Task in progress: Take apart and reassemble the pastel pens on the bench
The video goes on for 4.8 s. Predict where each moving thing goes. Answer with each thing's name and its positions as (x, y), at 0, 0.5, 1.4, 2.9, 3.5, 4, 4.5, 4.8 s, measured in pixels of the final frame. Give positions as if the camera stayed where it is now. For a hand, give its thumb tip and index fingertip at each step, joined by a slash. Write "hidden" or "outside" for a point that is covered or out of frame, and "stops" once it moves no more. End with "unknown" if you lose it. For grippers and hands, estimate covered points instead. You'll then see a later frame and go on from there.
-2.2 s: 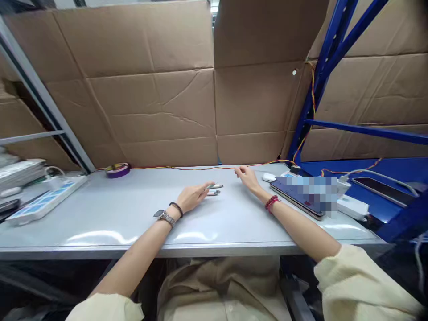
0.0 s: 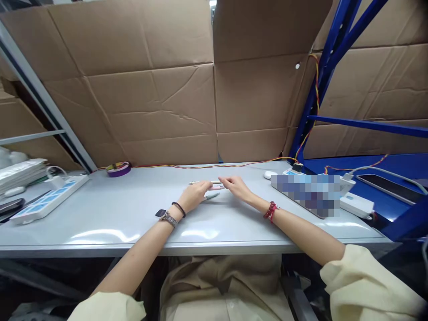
pastel pink pen: (212, 187) (213, 186) (211, 186) (203, 192) stops
left hand: (208, 191)/(211, 189) (212, 189)/(211, 187) (212, 190)/(210, 188) (210, 190)/(206, 193) (201, 187)/(200, 185) (209, 188)/(209, 184) (205, 182)/(203, 183) (208, 188)/(205, 186)
right hand: (218, 177)/(227, 191) (215, 185)/(220, 186) (218, 182)/(217, 188) (230, 187)/(235, 186) (221, 189)/(220, 190) (221, 178)/(226, 185) (221, 178)/(222, 183) (223, 178)/(227, 186)

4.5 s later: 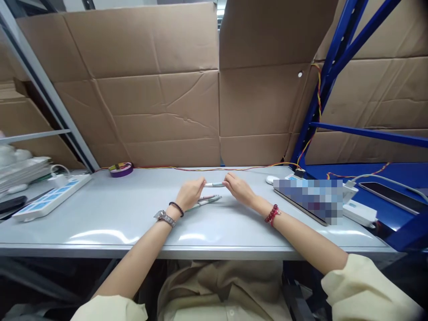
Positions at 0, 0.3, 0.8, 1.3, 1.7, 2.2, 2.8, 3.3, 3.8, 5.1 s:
pastel blue pen: (211, 185) (212, 186) (213, 186) (212, 187) (211, 187) (211, 186) (212, 187) (204, 189) (209, 194) (209, 194)
left hand: (207, 184)/(205, 186) (210, 191)/(207, 189) (210, 191)/(208, 189) (211, 193)/(209, 188) (211, 191)/(214, 186) (210, 191)/(220, 184) (213, 195)/(219, 185) (209, 189)/(214, 181) (207, 195)/(205, 192) (209, 187)/(211, 189)
right hand: (223, 181)/(225, 187) (225, 181)/(229, 190) (223, 184)/(223, 185) (223, 184)/(222, 184) (221, 185)/(220, 186) (221, 184)/(221, 185) (221, 180)/(224, 188) (238, 176)/(239, 175) (236, 186)/(239, 187) (218, 183)/(219, 186)

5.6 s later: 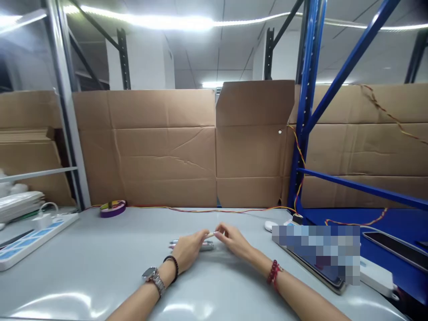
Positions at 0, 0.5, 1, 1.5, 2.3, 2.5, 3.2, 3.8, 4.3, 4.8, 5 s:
pastel cream pen: (209, 235) (209, 237) (207, 236) (207, 246) (204, 252) stops
left hand: (205, 238)/(209, 236) (208, 240)/(209, 242) (204, 240)/(214, 231) (205, 241)/(205, 243) (206, 255)/(204, 235) (204, 251)/(203, 234) (206, 251)/(204, 246) (208, 253)/(203, 249) (206, 241)/(204, 239) stops
right hand: (215, 232)/(215, 238) (216, 233)/(217, 242) (218, 230)/(220, 235) (221, 242)/(227, 243) (238, 232)/(238, 227) (234, 235)/(233, 231) (225, 237)/(225, 235) (226, 246)/(223, 249) (220, 240)/(221, 243) (217, 231)/(216, 230) (216, 235)/(214, 234)

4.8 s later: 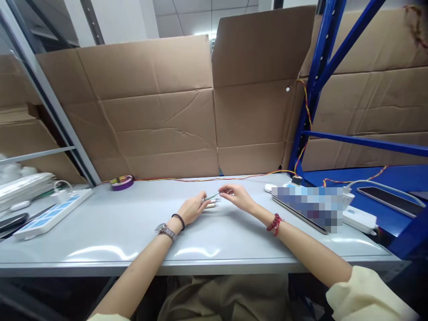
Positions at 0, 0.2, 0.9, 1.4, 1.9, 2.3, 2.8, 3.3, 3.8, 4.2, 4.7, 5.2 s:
pastel green pen: (209, 198) (209, 201) (213, 201) (213, 202) (213, 202) (209, 197) (202, 195) (204, 195) (174, 193) (176, 195) (177, 192) (197, 193)
left hand: (209, 200)/(207, 200) (211, 202)/(209, 200) (212, 205)/(210, 205) (212, 204)/(210, 204) (213, 205)/(211, 205) (207, 199)/(206, 196) (198, 188)/(200, 188) (196, 183)/(195, 189) (156, 178)/(164, 193) (160, 180)/(166, 194) (173, 181)/(175, 179) (192, 189)/(192, 188)
right hand: (220, 194)/(219, 193) (219, 197)/(217, 196) (219, 196)/(223, 206) (220, 197)/(222, 205) (219, 203)/(221, 203) (220, 191)/(229, 207) (214, 206)/(222, 221) (211, 206)/(218, 221) (214, 203)/(216, 216) (214, 206)/(216, 217) (214, 205)/(217, 216) (217, 201)/(220, 210)

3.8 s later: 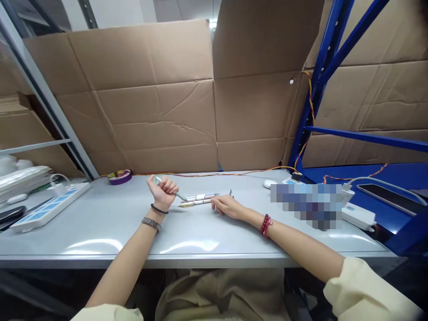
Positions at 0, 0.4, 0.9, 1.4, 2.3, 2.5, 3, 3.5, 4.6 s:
pastel green pen: (171, 188) (172, 190) (174, 187) (194, 188) (200, 189) stops
pastel cream pen: (196, 203) (196, 203) (196, 203) (196, 203) (202, 203) (203, 200) (205, 192) (206, 194) (207, 195)
left hand: (153, 173)/(161, 188) (157, 175)/(163, 188) (170, 176)/(173, 174) (190, 184)/(190, 183) (206, 199)/(207, 195) (207, 198)/(207, 195) (208, 196)/(208, 192) (208, 195)/(207, 195) (209, 196)/(209, 199)
right hand: (212, 198)/(214, 211) (212, 202)/(214, 212) (212, 201)/(214, 211) (215, 197)/(218, 205) (227, 195)/(227, 192) (225, 189)/(226, 188) (221, 186)/(219, 187) (221, 186)/(218, 187) (218, 191)/(218, 194)

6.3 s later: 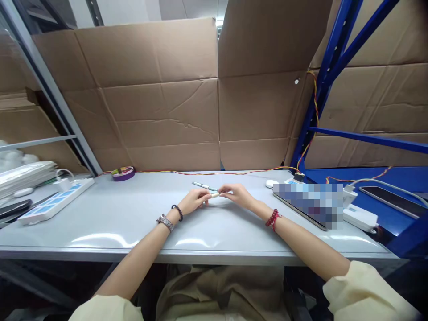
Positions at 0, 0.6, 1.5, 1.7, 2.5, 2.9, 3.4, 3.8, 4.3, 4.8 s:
pastel cream pen: (213, 195) (212, 195) (213, 197) (212, 196) (211, 194) (201, 187) (198, 190) (174, 185) (174, 182) (169, 179)
left hand: (212, 195)/(212, 201) (213, 196)/(212, 200) (213, 198)/(213, 201) (213, 197)/(213, 200) (213, 197)/(211, 197) (204, 185)/(190, 166) (187, 172)/(194, 186) (159, 169)/(172, 184) (154, 170)/(168, 179) (161, 168)/(164, 167)
right hand: (221, 194)/(218, 195) (220, 193)/(220, 195) (221, 193)/(224, 202) (220, 195)/(220, 195) (219, 191)/(222, 202) (213, 196)/(216, 203) (211, 201)/(216, 212) (212, 203)/(218, 214) (211, 205)/(218, 215) (212, 206)/(218, 215)

